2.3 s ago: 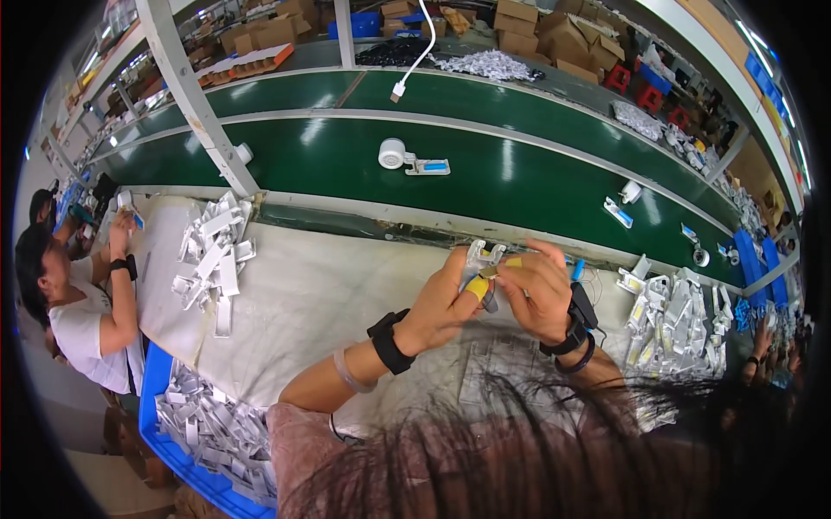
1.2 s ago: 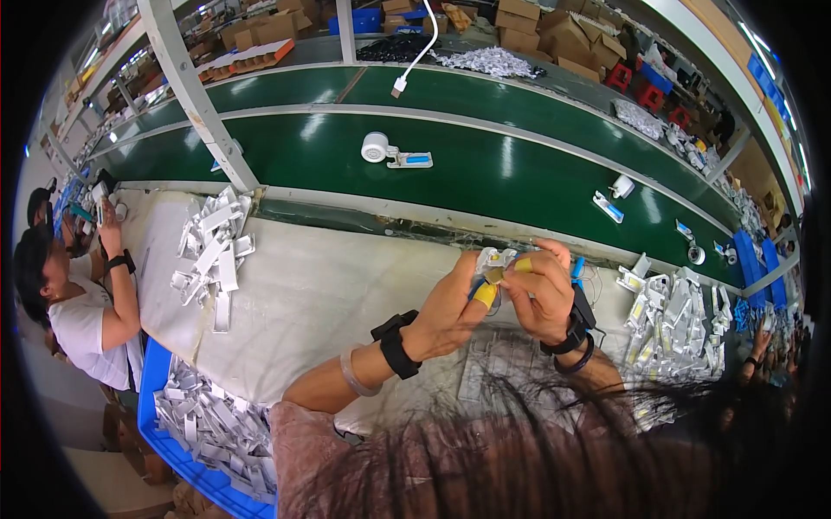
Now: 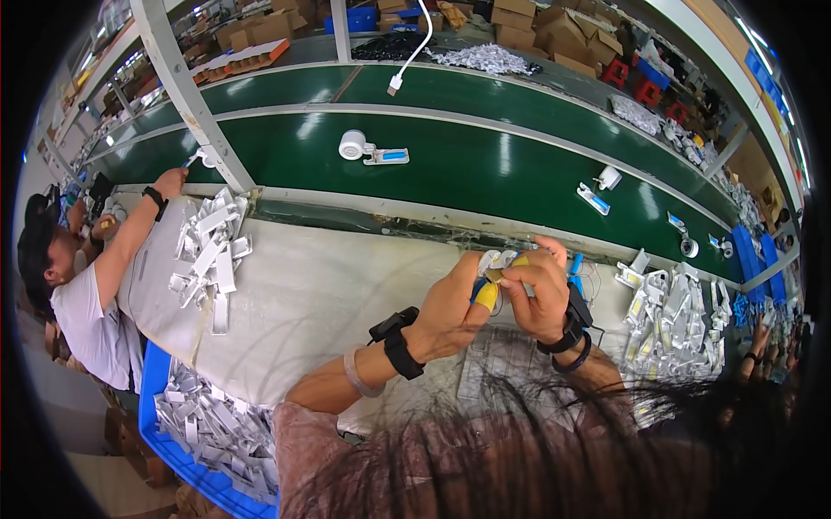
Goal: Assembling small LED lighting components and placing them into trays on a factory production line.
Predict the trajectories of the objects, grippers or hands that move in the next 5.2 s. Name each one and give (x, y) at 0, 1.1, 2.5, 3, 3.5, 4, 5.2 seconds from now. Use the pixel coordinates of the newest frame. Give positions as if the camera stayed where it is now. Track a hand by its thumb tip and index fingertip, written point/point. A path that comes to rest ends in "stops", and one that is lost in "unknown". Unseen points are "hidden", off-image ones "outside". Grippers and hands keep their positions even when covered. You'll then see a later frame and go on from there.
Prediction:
white LED lamp assembly with blue battery: (492, 272) (499, 257) (384, 174) stops
white LED lamp assembly with blue battery: (599, 192) (599, 192) (502, 238) (470, 271) (487, 274) stops
left hand: (482, 291)/(491, 262) (480, 261)/(488, 249) (483, 246)/(472, 195) (468, 252)/(480, 247) (472, 276)/(488, 257) (476, 289)/(496, 264) (492, 295)/(494, 265)
right hand: (502, 278)/(508, 273) (496, 267)/(501, 263) (520, 228)/(514, 230) (511, 262)/(514, 255) (503, 288)/(505, 280) stops

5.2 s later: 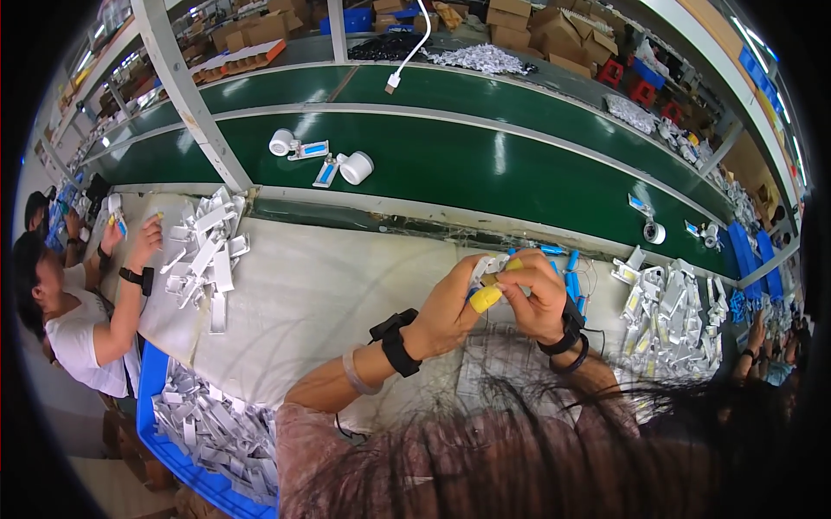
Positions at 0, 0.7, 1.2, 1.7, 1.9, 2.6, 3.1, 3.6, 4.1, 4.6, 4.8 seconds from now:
white LED lamp assembly with blue battery: (488, 274) (475, 268) (475, 277) (482, 281) (483, 282) (484, 279) (482, 279) (474, 267) (419, 179) (357, 156) (357, 156)
white LED lamp assembly with blue battery: (647, 217) (647, 217) (647, 217) (647, 217) (647, 217) (647, 217) (647, 217) (647, 217) (615, 203) (598, 208) (578, 192)
left hand: (491, 290)/(492, 260) (472, 273)/(479, 267) (485, 296)/(481, 271) (491, 301)/(486, 271) (492, 302)/(488, 273) (488, 298)/(487, 270) (484, 294)/(488, 275) (470, 278)/(474, 269) (392, 157)/(397, 163) (403, 203)/(406, 181) (447, 222)/(452, 190)
right hand: (498, 285)/(501, 278) (488, 279)/(489, 268) (495, 293)/(495, 284) (497, 298)/(498, 287) (496, 296)/(497, 287) (497, 294)/(497, 285) (496, 294)/(496, 286) (483, 281)/(484, 270) (591, 204)/(603, 191) (592, 193)/(593, 199) (582, 170)/(570, 174)

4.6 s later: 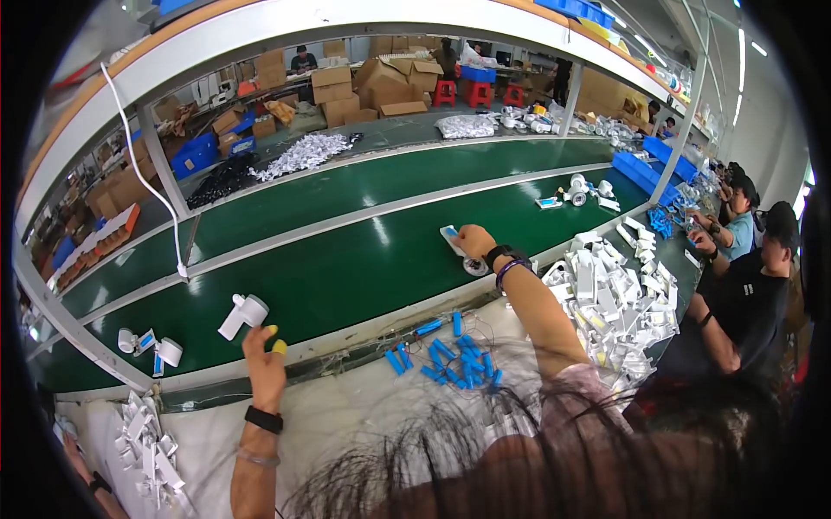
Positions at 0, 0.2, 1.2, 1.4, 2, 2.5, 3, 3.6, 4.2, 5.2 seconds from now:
white LED lamp assembly with blue battery: (462, 249) (423, 259) (338, 437) (349, 446) (334, 424) (349, 418) (357, 413) (361, 406) (354, 403) (275, 317)
white LED lamp assembly with blue battery: (554, 201) (554, 201) (554, 201) (554, 201) (554, 201) (554, 201) (554, 201) (554, 201) (554, 201) (506, 214)
left hand: (275, 352)/(267, 330) (311, 361)/(298, 331) (327, 416)/(331, 397) (328, 407)/(348, 395) (348, 422)/(346, 390) (361, 426)/(359, 396) (364, 427)/(359, 395) (369, 423)/(359, 396) (349, 414)/(357, 399) (267, 298)/(273, 305)
right hand: (451, 236)/(456, 240) (421, 229)/(412, 240) (375, 410)/(379, 407) (373, 405)/(371, 401) (377, 414)/(368, 412) (381, 415)/(372, 416) (382, 414)/(373, 415) (378, 414)/(371, 413) (366, 409)/(362, 407) (493, 232)/(498, 220)

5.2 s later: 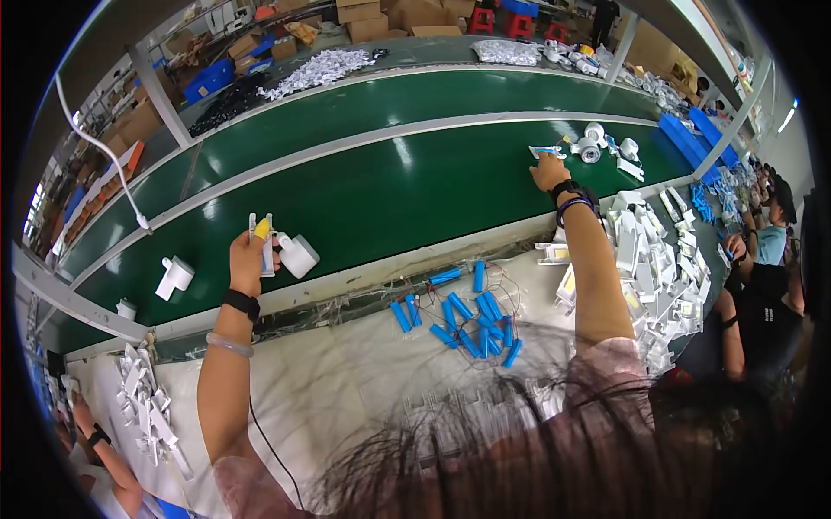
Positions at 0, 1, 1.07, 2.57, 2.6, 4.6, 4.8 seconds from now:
white LED lamp assembly with blue battery: (275, 249) (173, 295) stops
white LED lamp assembly with blue battery: (549, 153) (423, 249) (422, 244) (379, 380) (376, 379) (390, 356) (392, 352)
left hand: (265, 229)/(272, 237) (316, 312)/(323, 296) (315, 314)/(322, 297) (361, 358)/(392, 345) (359, 358)/(388, 344) (386, 394)/(372, 355) (385, 392)/(373, 352)
right hand: (530, 170)/(538, 158) (447, 215)/(435, 211) (444, 217)/(436, 214) (401, 354)/(393, 347) (399, 355)/(392, 348) (394, 384)/(386, 387) (394, 382)/(386, 385)

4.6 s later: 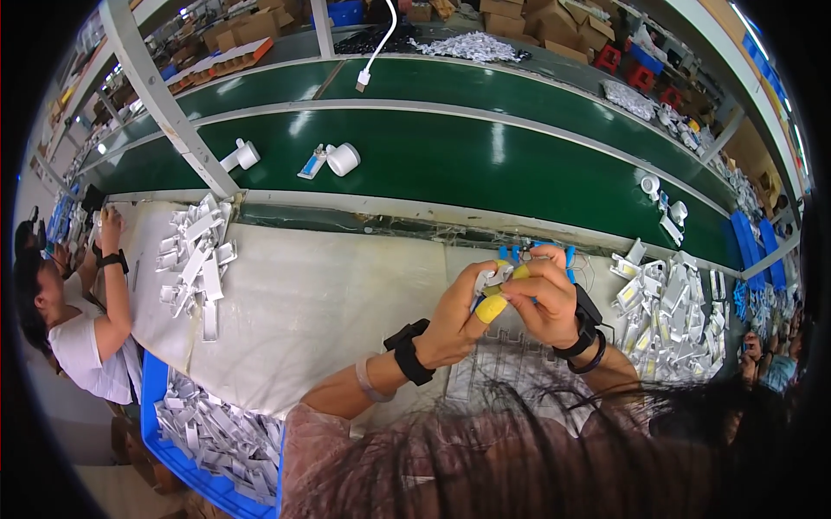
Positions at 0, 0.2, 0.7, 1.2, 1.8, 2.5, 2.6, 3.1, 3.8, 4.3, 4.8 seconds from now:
white LED lamp assembly with blue battery: (491, 283) (492, 281) (491, 279) (453, 236) (377, 149) stops
white LED lamp assembly with blue battery: (674, 223) (674, 223) (674, 223) (674, 223) (660, 215) (613, 179) (593, 176) (437, 245) (472, 276) (496, 259) (489, 267)
left hand: (496, 300)/(495, 266) (495, 299)/(497, 264) (491, 292)/(498, 264) (447, 201)/(457, 207) (357, 195)/(352, 178) (450, 239)/(458, 235) (467, 244)/(478, 246) (445, 220)/(456, 218) (469, 286)/(479, 271) (464, 265)/(477, 242) (464, 247)/(476, 239)
right hand: (505, 294)/(507, 289) (505, 293)/(506, 288) (503, 294)/(505, 288) (536, 243)/(540, 221) (653, 229)/(656, 218) (611, 174)/(618, 164) (592, 173)/(600, 164) (478, 273)/(460, 260) (515, 278)/(507, 268) (498, 293)/(495, 285) (507, 255)/(510, 246)

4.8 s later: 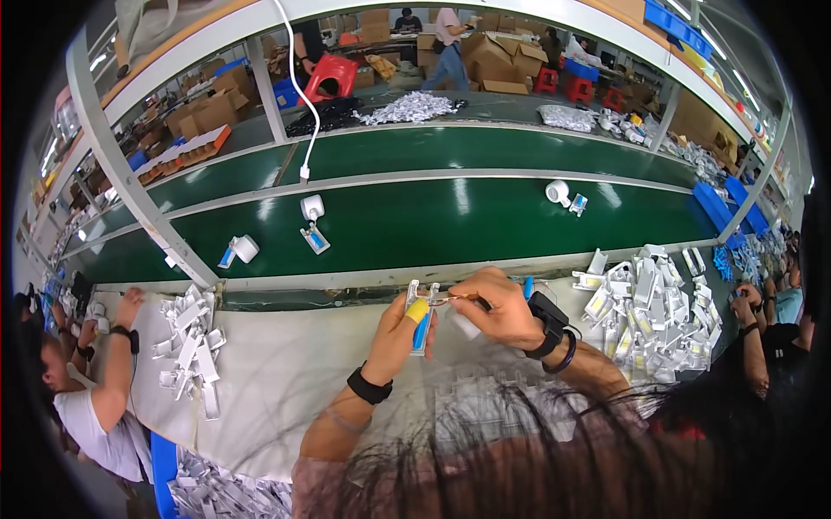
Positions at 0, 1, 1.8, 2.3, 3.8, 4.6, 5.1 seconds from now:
white LED lamp assembly with blue battery: (425, 318) (413, 317) (422, 311) (422, 314) (385, 273) (324, 239) (324, 239)
white LED lamp assembly with blue battery: (567, 197) (567, 197) (567, 197) (567, 197) (567, 197) (512, 195) (425, 236)
left hand: (419, 304)/(430, 295) (418, 312)/(424, 291) (434, 327)/(436, 298) (440, 329)/(438, 296) (358, 249)/(380, 258) (355, 279)/(361, 270) (411, 306)/(387, 268)
right hand: (458, 303)/(457, 295) (453, 310)/(452, 305) (451, 317)/(449, 312) (448, 316)/(449, 310) (506, 246)/(508, 234) (518, 217)/(514, 194) (434, 247)/(426, 243)

